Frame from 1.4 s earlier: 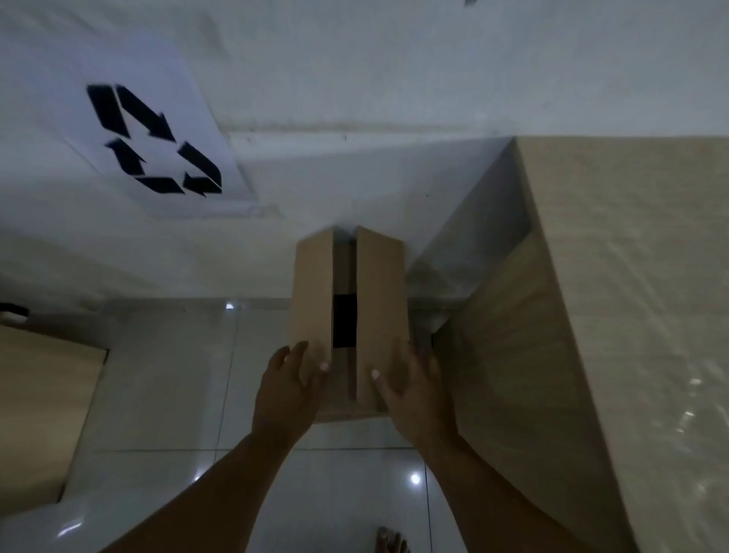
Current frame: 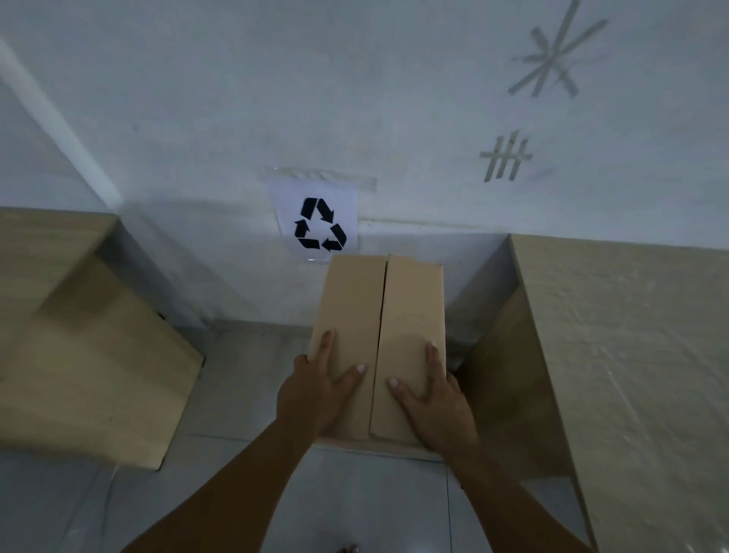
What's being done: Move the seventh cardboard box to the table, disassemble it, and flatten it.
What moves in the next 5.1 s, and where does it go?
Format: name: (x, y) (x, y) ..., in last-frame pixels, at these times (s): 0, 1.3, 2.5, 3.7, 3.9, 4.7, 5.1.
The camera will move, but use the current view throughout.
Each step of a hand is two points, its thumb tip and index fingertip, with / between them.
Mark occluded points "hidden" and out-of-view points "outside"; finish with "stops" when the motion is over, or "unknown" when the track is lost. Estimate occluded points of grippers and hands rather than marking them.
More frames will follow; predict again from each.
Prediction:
brown cardboard box: (378, 351) outside outside outside outside outside outside
left hand: (361, 364)/(326, 327) outside outside outside outside outside outside
right hand: (393, 379)/(433, 342) outside outside outside outside outside outside

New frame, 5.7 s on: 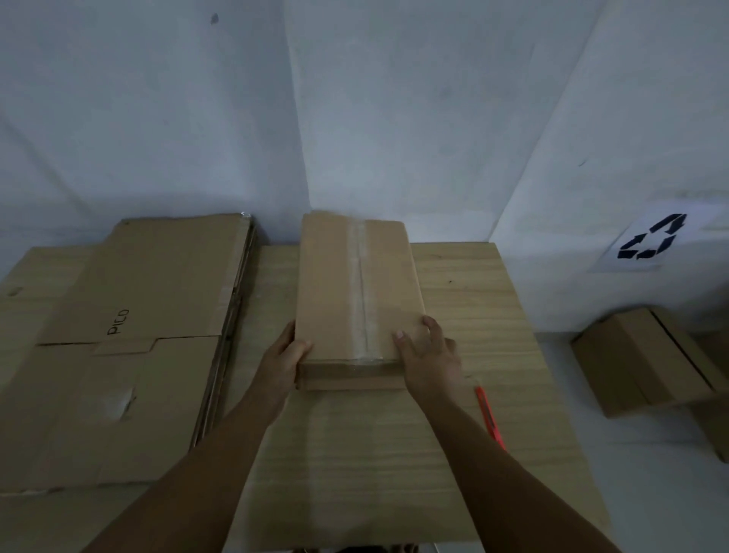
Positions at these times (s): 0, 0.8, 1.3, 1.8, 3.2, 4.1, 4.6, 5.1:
red utility knife: (489, 415) (483, 417) (402, 380) (373, 380) (412, 323) (366, 234) (360, 229) (368, 292)
left hand: (309, 344)/(316, 321) (315, 340)/(311, 316) (320, 343)/(311, 315) (319, 341)/(311, 313) (324, 340)/(321, 311) (339, 300)/(340, 284) (337, 300)/(340, 286) (339, 294)/(339, 280)
right hand: (399, 331)/(423, 316) (490, 447)/(497, 421) (409, 403)/(413, 405) (385, 401)/(387, 381) (426, 345)/(425, 332) (369, 243)/(367, 235) (361, 233)/(360, 235) (372, 291)/(372, 295)

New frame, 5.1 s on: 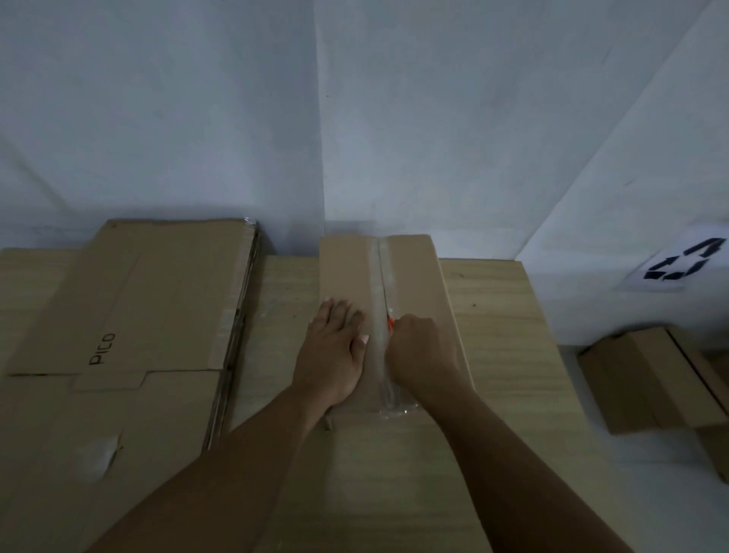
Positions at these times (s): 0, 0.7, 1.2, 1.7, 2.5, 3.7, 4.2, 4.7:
brown cardboard box: (387, 325) (397, 334) (396, 333) (395, 334) (394, 335) (382, 350) (386, 344) (386, 343)
red utility knife: (391, 323) (404, 349) (397, 340) (397, 354) (405, 492) (397, 239) (386, 246) (384, 249)
left hand: (362, 332)/(358, 308) (368, 335)/(364, 310) (366, 336)/(363, 312) (365, 334)/(363, 310) (362, 334)/(360, 308) (347, 253)/(344, 259) (349, 261)/(349, 261) (345, 259)/(350, 260)
right hand: (402, 331)/(400, 334) (415, 367)/(408, 358) (404, 356)/(404, 339) (404, 372)/(400, 373) (409, 522)/(406, 469) (408, 236)/(405, 242) (395, 242)/(396, 249) (390, 246)/(383, 250)

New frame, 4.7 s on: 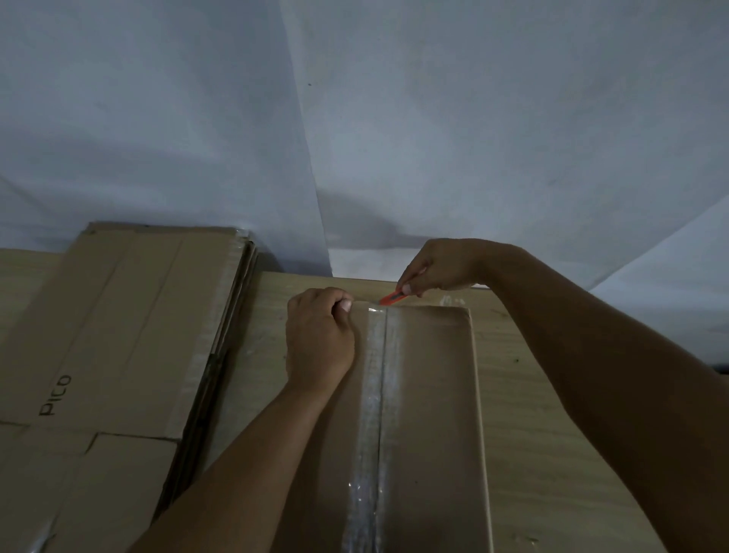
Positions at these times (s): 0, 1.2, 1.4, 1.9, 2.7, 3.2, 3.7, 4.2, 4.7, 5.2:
brown cardboard box: (385, 428) (386, 448) (374, 464) (382, 496) (388, 510) (393, 543) (428, 510) (384, 513) (385, 489) outside
red utility knife: (393, 298) (475, 305) (501, 368) outside outside stops
left hand: (343, 303)/(349, 304) (352, 313)/(356, 304) (350, 344)/(350, 331) outside/(325, 491) outside/(336, 499) outside/(336, 487) outside/(336, 484) outside/(183, 507) (245, 547)/(261, 497) outside/(274, 499)
right hand: (404, 289)/(395, 292) (498, 323)/(483, 296) (516, 386)/(506, 357) outside outside/(422, 551) outside outside outside/(470, 518) outside/(424, 453) outside

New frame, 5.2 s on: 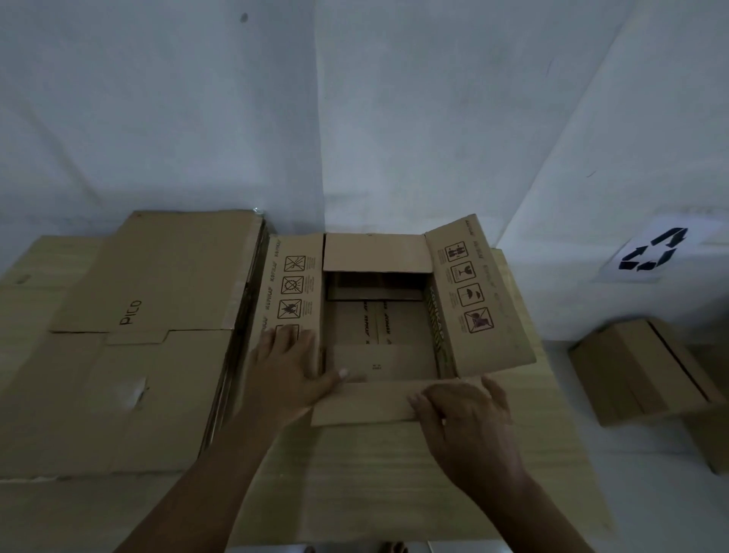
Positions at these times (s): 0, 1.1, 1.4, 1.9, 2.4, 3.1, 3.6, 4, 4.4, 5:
brown cardboard box: (380, 325) (387, 350) (391, 343) (392, 341) (386, 342) (380, 333) (322, 320) (364, 329) (372, 328) (373, 324)
left hand: (343, 367)/(309, 338) (337, 336)/(309, 304) (333, 344)/(311, 315) (330, 331)/(318, 308) (284, 327)/(283, 310) (214, 368)/(216, 348) (292, 363)/(293, 329) (361, 374)/(360, 338) (332, 366)/(319, 327) (316, 350)/(288, 295)
right hand: (413, 390)/(418, 405) (400, 282)/(393, 262) (417, 226)/(409, 217) (395, 270)/(412, 234) (391, 261)/(409, 228) (287, 372)/(277, 326) (334, 328)/(387, 271) (411, 348)/(473, 288) (380, 354)/(395, 309) (412, 322)/(415, 289)

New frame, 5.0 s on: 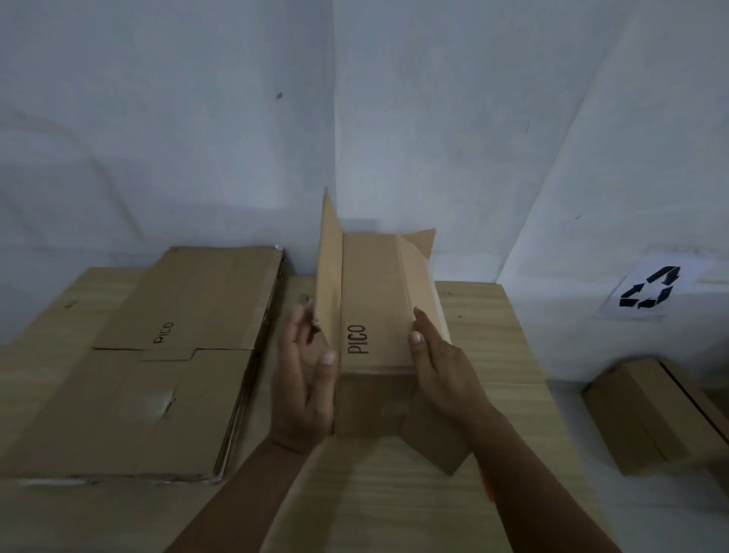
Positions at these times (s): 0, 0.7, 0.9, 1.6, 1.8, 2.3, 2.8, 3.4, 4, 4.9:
brown cardboard box: (378, 333) (387, 338) (387, 332) (371, 330) (375, 329) (366, 325) (363, 314) (369, 322) (362, 360) (364, 388)
left hand: (330, 349)/(309, 305) (341, 331)/(336, 310) (344, 324)/(339, 303) (280, 382)/(272, 369) (294, 327)/(280, 309) (337, 253)/(309, 238) (342, 288)/(337, 269) (343, 311)/(336, 316) (303, 343)/(291, 348) (317, 430)/(294, 407)
right hand: (412, 334)/(415, 308) (393, 344)/(399, 310) (384, 348)/(375, 312) (348, 333)/(357, 308) (346, 338)/(355, 305) (349, 352)/(360, 324) (363, 344)/(367, 324) (421, 345)/(417, 340) (412, 360)/(407, 356) (410, 425)/(429, 397)

